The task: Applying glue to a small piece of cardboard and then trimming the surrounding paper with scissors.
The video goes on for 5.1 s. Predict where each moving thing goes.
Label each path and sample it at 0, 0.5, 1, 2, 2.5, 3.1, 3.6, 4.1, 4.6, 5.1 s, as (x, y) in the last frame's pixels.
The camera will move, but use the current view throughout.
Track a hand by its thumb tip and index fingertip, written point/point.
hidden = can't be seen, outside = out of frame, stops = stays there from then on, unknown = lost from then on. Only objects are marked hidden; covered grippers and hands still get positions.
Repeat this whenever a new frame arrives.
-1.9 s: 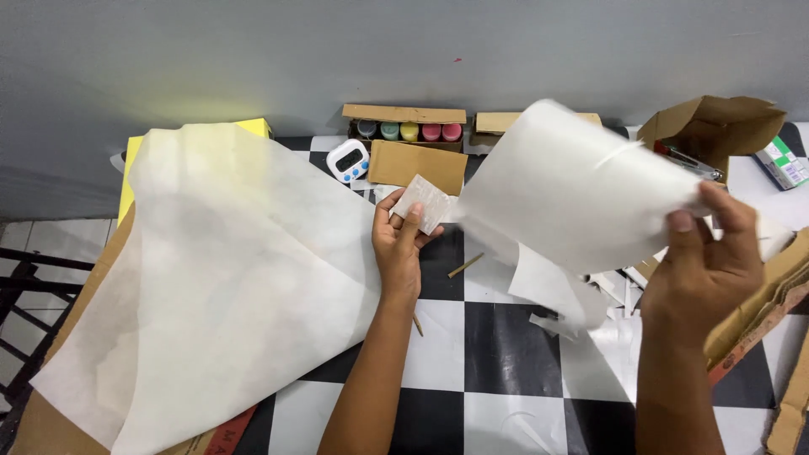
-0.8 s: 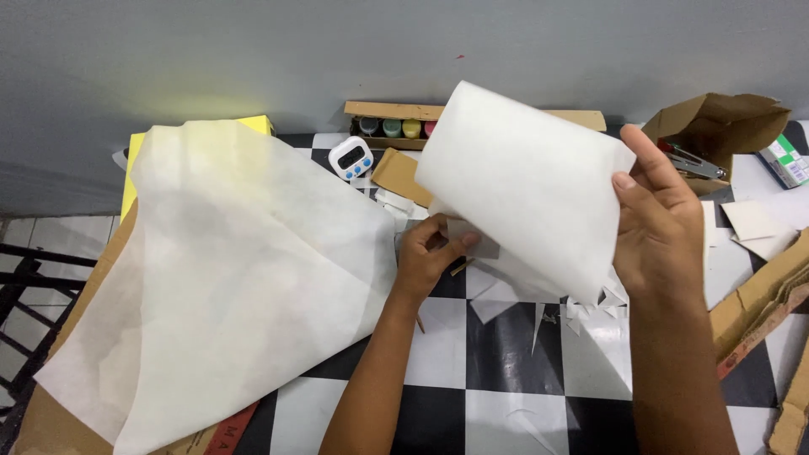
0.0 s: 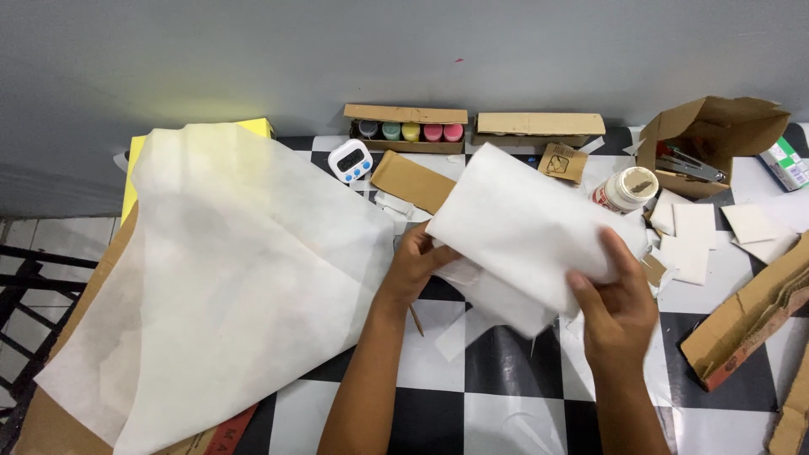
small white cardboard square: (458, 268) (449, 231) (446, 225) (472, 240) (484, 222) (494, 224) (463, 249) (460, 258) stops
long translucent white paper sheet: (531, 238) (586, 279) (562, 282) (587, 294) (584, 294) (588, 293) (597, 290) (597, 286) (601, 283) (608, 284)
left hand: (464, 246)/(465, 226) (446, 223)/(443, 229) (447, 219)/(445, 219) (473, 236)/(466, 235) (473, 242)/(460, 209) (448, 234)/(453, 227) (435, 227)/(448, 232) (436, 246)/(455, 231) (448, 264)/(457, 229) (448, 264)/(458, 231)
right hand: (573, 280)/(614, 231) (583, 363)/(691, 335) (638, 376)/(693, 332) (545, 268)/(542, 244) (506, 228)/(506, 215) (514, 224)/(513, 210) (484, 244)/(481, 236) (483, 254)/(476, 245) (476, 250)/(471, 246) (473, 256)/(468, 228)

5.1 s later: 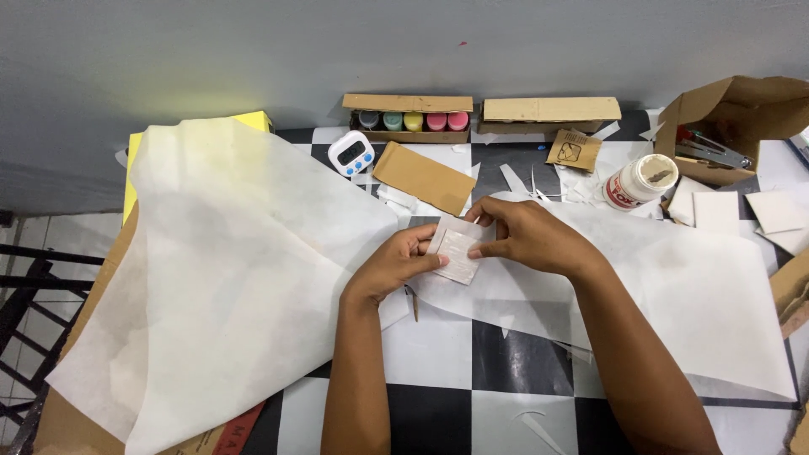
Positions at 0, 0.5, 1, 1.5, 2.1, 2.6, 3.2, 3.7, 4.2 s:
small white cardboard square: (458, 257) (464, 260) (465, 260) (455, 254) (456, 254) (472, 246) (481, 222) (469, 213) (469, 217)
long translucent white paper sheet: (619, 284) (625, 282) (624, 280) (591, 294) (625, 286) (585, 292) (586, 286) (575, 283) (571, 285)
left hand: (450, 264)/(461, 228) (442, 240)/(457, 229) (463, 266)/(471, 252) (459, 259)/(461, 250) (458, 250)/(463, 246) (440, 221)/(466, 237) (344, 210)/(455, 182) (467, 225)/(447, 185) (461, 223)/(452, 182)
right hand: (476, 255)/(472, 225) (481, 254)/(478, 233) (483, 255)/(479, 236) (509, 209)/(505, 191) (482, 248)/(477, 237) (501, 239)/(496, 226) (507, 225)/(504, 212) (494, 222)/(495, 210) (493, 224)/(496, 206)

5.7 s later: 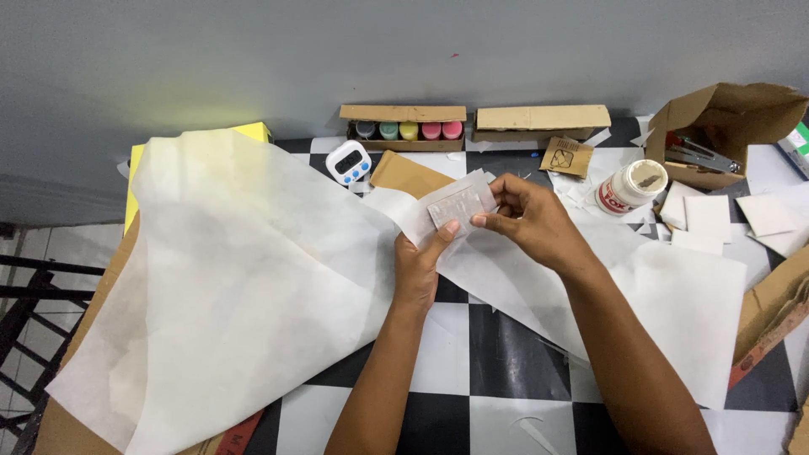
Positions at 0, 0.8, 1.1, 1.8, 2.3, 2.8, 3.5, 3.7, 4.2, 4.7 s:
small white cardboard square: (458, 212) (484, 250) (484, 250) (479, 251) (469, 246) (462, 235) stops
long translucent white paper sheet: (556, 288) (575, 328) (571, 331) (568, 335) (564, 331) (564, 312) (562, 306) stops
left hand: (459, 219)/(446, 197) (453, 226)/(472, 225) (436, 221)/(469, 219) (464, 247)/(478, 233) (468, 251)/(469, 229) (462, 243)/(457, 217) (463, 237)/(453, 212) (463, 237)/(453, 212) (465, 237)/(454, 212) (472, 240)/(463, 211)
right hand: (474, 223)/(479, 204) (496, 252)/(505, 238) (495, 253)/(515, 220) (488, 252)/(487, 224) (491, 249)/(501, 198) (479, 232)/(477, 208) stops

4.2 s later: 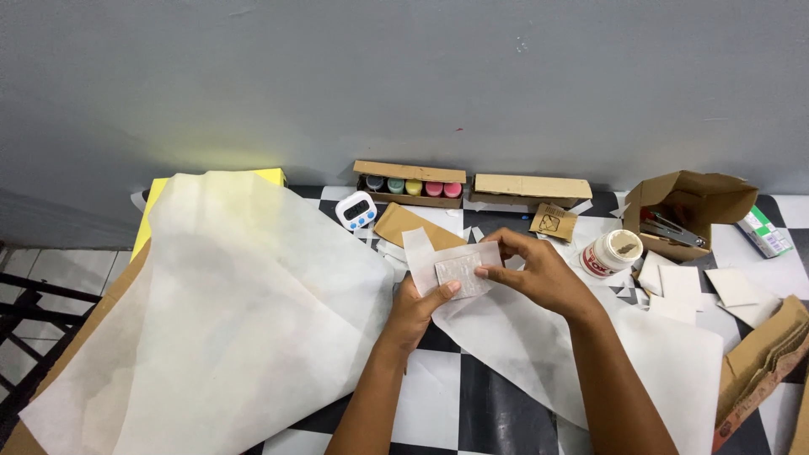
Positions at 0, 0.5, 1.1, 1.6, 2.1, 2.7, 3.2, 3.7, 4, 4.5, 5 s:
small white cardboard square: (461, 276) (464, 278) (505, 228) (505, 258) (473, 280) (469, 279) (475, 292) (499, 340) stops
long translucent white paper sheet: (554, 351) (555, 349) (556, 328) (534, 352) (509, 366) (504, 362) (517, 375) (529, 402) (528, 403) (530, 415) (528, 415)
black-handled scissors: (519, 259) (519, 259) (519, 259) (519, 259) (519, 259) (519, 259) (519, 259) (559, 295) (563, 303) (561, 328) (567, 325)
left hand: (466, 281)/(456, 258) (472, 284)/(463, 257) (492, 332)/(499, 311) (468, 346)/(483, 325) (474, 284)/(475, 277) (473, 279)/(467, 270) (475, 290)/(471, 283) (490, 344)/(495, 337) (491, 351)/(497, 343) (490, 351)/(498, 339) (485, 350)/(497, 336)
right hand: (478, 275)/(477, 251) (476, 278)/(476, 252) (524, 228)/(529, 202) (524, 256)/(529, 232) (489, 279)/(490, 257) (481, 278)/(482, 257) (565, 237)/(564, 222) (583, 333)/(588, 322) (586, 326)/(574, 299) (574, 352)/(554, 341) (589, 347)/(568, 346)

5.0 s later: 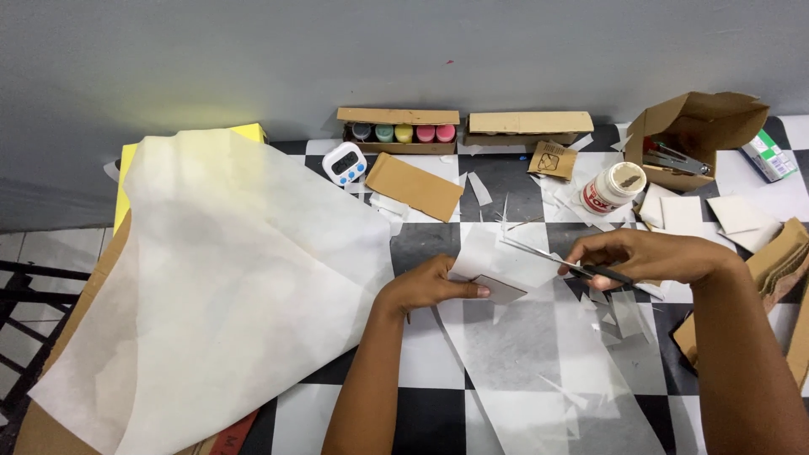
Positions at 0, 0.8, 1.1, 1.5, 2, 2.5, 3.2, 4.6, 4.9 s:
black-handled scissors: (569, 264) (548, 247) (552, 245) (554, 240) (565, 250) (564, 262) (545, 249) (538, 252) (551, 250)
right hand: (591, 284)/(569, 285) (566, 266)/(539, 259) (569, 265)/(546, 257) (569, 263)/(549, 251) (579, 274)/(554, 266) (579, 279)/(553, 284) (565, 270)/(539, 269) (552, 278)/(524, 268) (567, 277)/(533, 265)

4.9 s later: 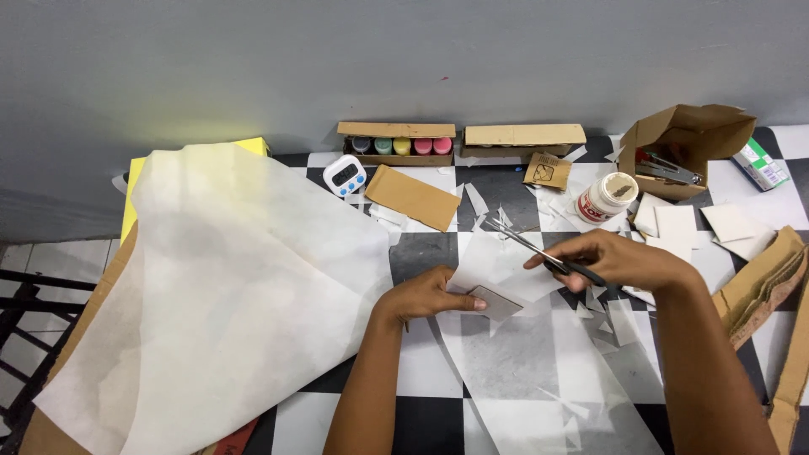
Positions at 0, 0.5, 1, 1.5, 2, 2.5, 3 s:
black-handled scissors: (545, 257) (536, 265) (539, 256) (530, 268) (544, 276) (533, 262) (543, 266)
right hand: (560, 283)/(528, 272) (552, 293)/(514, 277) (548, 285)/(525, 270) (546, 298)/(512, 278) (558, 311)/(525, 277) (537, 298)/(515, 265) (551, 300)/(520, 265)

